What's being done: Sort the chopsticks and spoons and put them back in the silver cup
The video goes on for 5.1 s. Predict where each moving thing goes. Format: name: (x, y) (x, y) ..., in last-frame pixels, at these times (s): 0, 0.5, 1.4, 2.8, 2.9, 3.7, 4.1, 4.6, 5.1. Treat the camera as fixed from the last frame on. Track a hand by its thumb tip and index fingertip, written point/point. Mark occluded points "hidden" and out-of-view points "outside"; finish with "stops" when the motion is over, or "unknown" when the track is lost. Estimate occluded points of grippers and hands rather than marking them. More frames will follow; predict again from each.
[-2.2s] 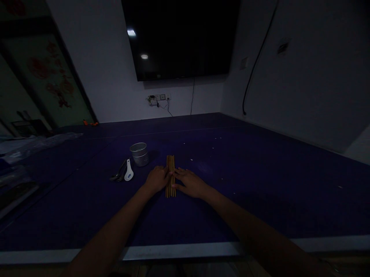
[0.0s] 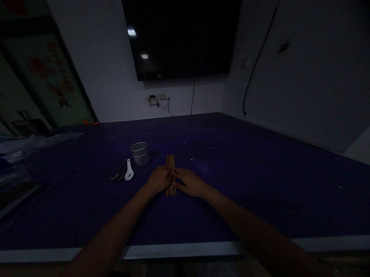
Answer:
right hand: (172, 185)/(170, 175) (172, 185)/(170, 174) (172, 185)/(170, 173) (174, 179)/(172, 174) (174, 180)/(171, 175) (178, 180)/(174, 177) stops

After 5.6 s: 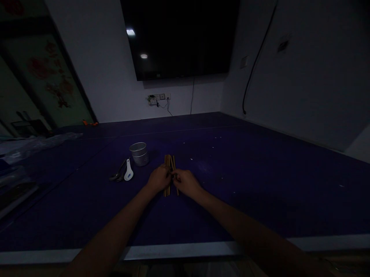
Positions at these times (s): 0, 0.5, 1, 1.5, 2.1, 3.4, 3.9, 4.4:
right hand: (174, 180)/(169, 177) (176, 178)/(173, 175) (173, 181)/(169, 173) (169, 187)/(168, 173) (169, 187)/(170, 172) (169, 184)/(169, 172) (171, 183)/(169, 172) (172, 182)/(170, 171)

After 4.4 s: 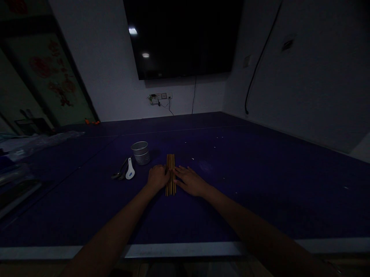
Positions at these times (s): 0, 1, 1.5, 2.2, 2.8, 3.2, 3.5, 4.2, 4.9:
left hand: (170, 170)/(167, 171) (171, 171)/(167, 173) (169, 171)/(166, 172) (168, 170)/(169, 164) (166, 171)/(168, 167) (170, 170)/(170, 172) (175, 177)/(173, 179) (175, 178)/(172, 180) (170, 171)/(167, 175)
right hand: (173, 182)/(171, 171) (173, 182)/(170, 172) (173, 182)/(170, 171) (174, 182)/(171, 172) (174, 182)/(170, 172) (174, 179)/(171, 173) (179, 176)/(172, 174) (182, 176)/(176, 176) (182, 176)/(175, 176)

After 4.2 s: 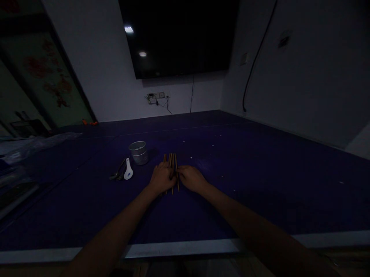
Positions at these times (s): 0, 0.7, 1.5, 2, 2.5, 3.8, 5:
left hand: (174, 177)/(171, 179) (168, 171)/(165, 174) (168, 172)/(164, 175) (167, 170)/(163, 175) (168, 170)/(165, 174) (168, 169)/(165, 169) (169, 169)/(164, 170)
right hand: (181, 175)/(175, 175) (181, 175)/(174, 175) (177, 177)/(169, 173) (174, 180)/(168, 172) (173, 181)/(167, 172) (172, 182)/(167, 174) (172, 181)/(167, 171)

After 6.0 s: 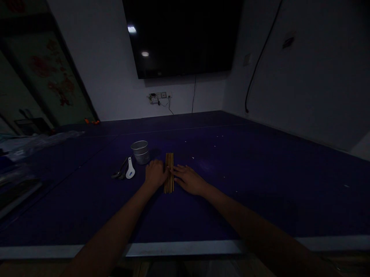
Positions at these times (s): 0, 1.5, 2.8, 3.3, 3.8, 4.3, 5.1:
left hand: (167, 166)/(162, 168) (168, 168)/(165, 172) (170, 168)/(164, 172) (170, 168)/(165, 172) (169, 168)/(165, 172) (169, 168)/(164, 172) (124, 156)/(122, 156)
right hand: (175, 181)/(168, 172) (174, 181)/(167, 175) (175, 181)/(167, 171) (175, 181)/(168, 171) (175, 181)/(168, 171) (174, 181)/(167, 171) (187, 173)/(171, 165)

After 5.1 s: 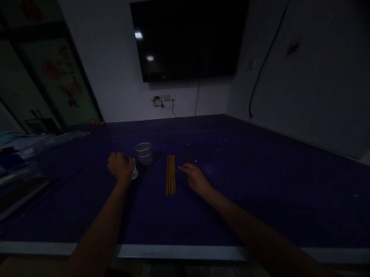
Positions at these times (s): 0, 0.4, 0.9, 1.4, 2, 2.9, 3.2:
white soup spoon: (135, 172) (134, 169) (133, 166) (142, 153) (178, 171) stops
left hand: (128, 157)/(126, 157) (136, 163)/(129, 164) (135, 164)/(129, 164) (143, 152)/(141, 153) (176, 163)/(175, 166) (157, 161)/(155, 166) (158, 162)/(155, 168)
right hand: (189, 176)/(173, 168) (191, 177)/(175, 167) (190, 171)/(183, 165) (184, 166)/(182, 161) (181, 172)/(176, 175) (185, 174)/(181, 176) (184, 174)/(181, 175)

